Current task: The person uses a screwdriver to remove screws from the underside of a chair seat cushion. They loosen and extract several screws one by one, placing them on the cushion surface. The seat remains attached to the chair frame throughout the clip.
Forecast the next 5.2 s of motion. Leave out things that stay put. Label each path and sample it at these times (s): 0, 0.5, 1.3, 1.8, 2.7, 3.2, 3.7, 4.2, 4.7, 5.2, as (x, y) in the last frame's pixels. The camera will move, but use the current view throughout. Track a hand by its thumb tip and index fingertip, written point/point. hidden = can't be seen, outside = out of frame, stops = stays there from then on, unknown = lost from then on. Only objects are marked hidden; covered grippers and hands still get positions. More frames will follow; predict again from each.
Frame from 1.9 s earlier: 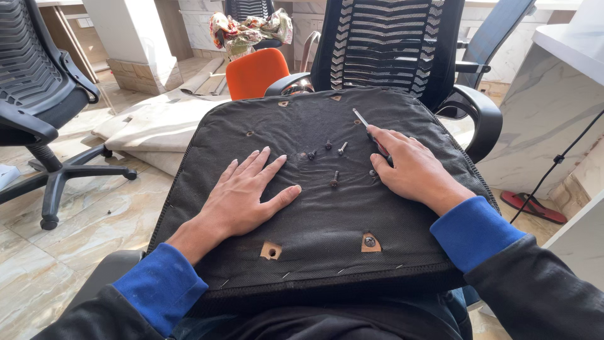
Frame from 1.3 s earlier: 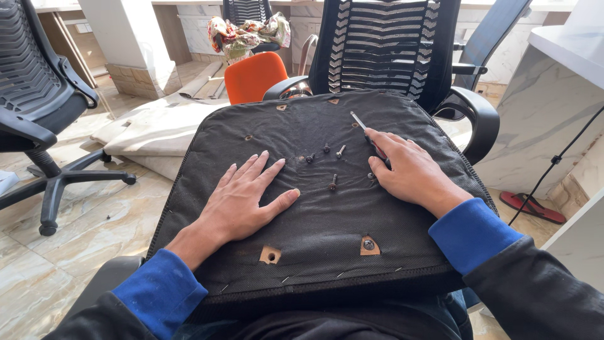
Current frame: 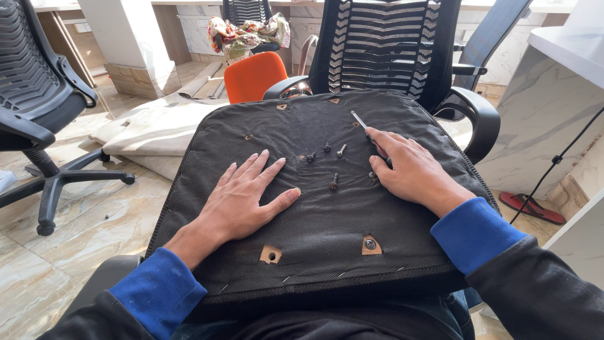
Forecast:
red and black screwdriver: (372, 137) (376, 139) (439, 103) (414, 106) (397, 101) (396, 101) (396, 103) (402, 101) stops
right hand: (372, 159)/(372, 128) (373, 162)/(398, 146) (482, 78)/(456, 78) (468, 55)/(418, 60) (428, 52)/(393, 75) (435, 58)/(393, 78) (425, 77)/(394, 95) (437, 72)/(399, 85) (445, 69)/(395, 83) (457, 65)/(398, 87)

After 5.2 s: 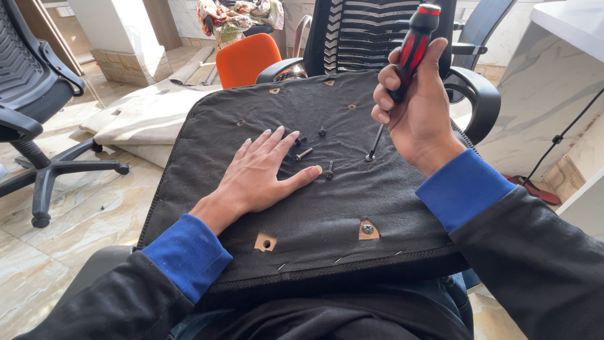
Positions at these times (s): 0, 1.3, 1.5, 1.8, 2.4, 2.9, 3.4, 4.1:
right hand: (455, 38)/(393, 65) (432, 50)/(395, 63) (425, 50)/(398, 64) (443, 44)/(387, 60) (452, 45)/(398, 62) (456, 44)/(396, 61) (451, 45)/(408, 66) (463, 47)/(402, 65)

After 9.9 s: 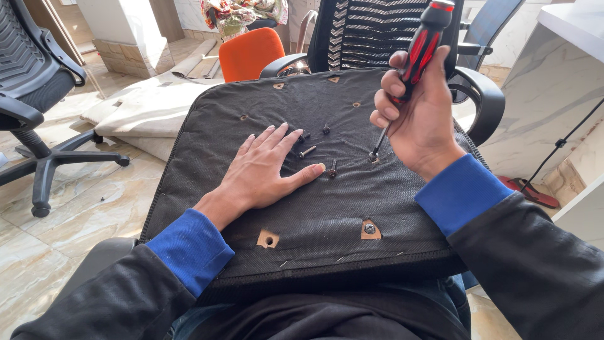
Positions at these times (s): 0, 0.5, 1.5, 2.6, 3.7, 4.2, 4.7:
red and black screwdriver: (409, 77) (408, 75) (405, 77) (399, 69) (396, 68) (412, 69) (403, 65)
right hand: (460, 44)/(396, 65) (456, 42)/(403, 70) (443, 50)/(399, 74) (399, 30)/(407, 6) (391, 42)/outside (406, 33)/outside (399, 34)/outside

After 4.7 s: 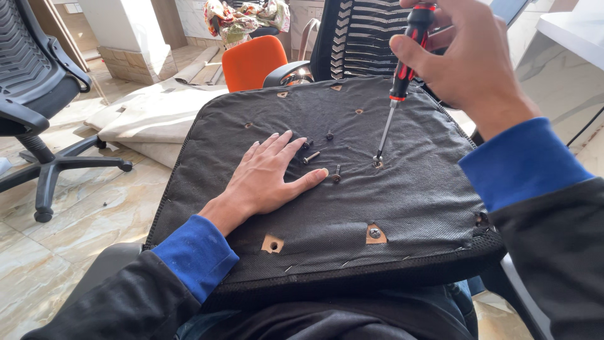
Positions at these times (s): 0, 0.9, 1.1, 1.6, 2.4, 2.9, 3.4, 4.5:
left hand: (322, 178)/(298, 139) (324, 178)/(299, 139) (323, 178)/(299, 139) (330, 186)/(308, 132) (337, 188)/(319, 144) stops
right hand: (399, 44)/(413, 4) (391, 45)/(406, 6) (395, 35)/(403, 3) (388, 38)/outside (463, 13)/(428, 20) (475, 31)/(415, 52) (466, 36)/(399, 53) (434, 60)/(387, 87)

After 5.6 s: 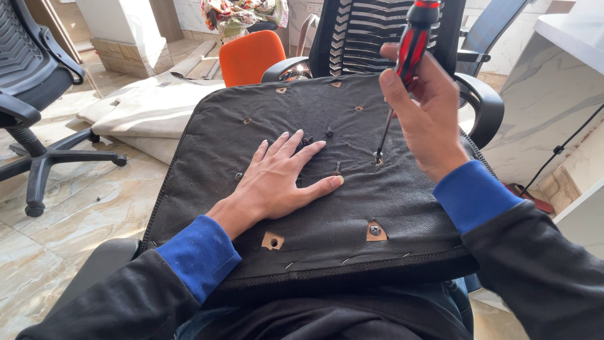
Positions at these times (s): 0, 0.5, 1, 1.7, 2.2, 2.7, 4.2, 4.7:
red and black screwdriver: (406, 72) (402, 78) (391, 77) (399, 76) (404, 78) (396, 77) (404, 77) (402, 77)
right hand: (382, 71)/(387, 46) (385, 49)/outside (395, 44)/outside (388, 31)/outside (416, 32)/outside (391, 33)/outside (407, 27)/outside (399, 35)/outside

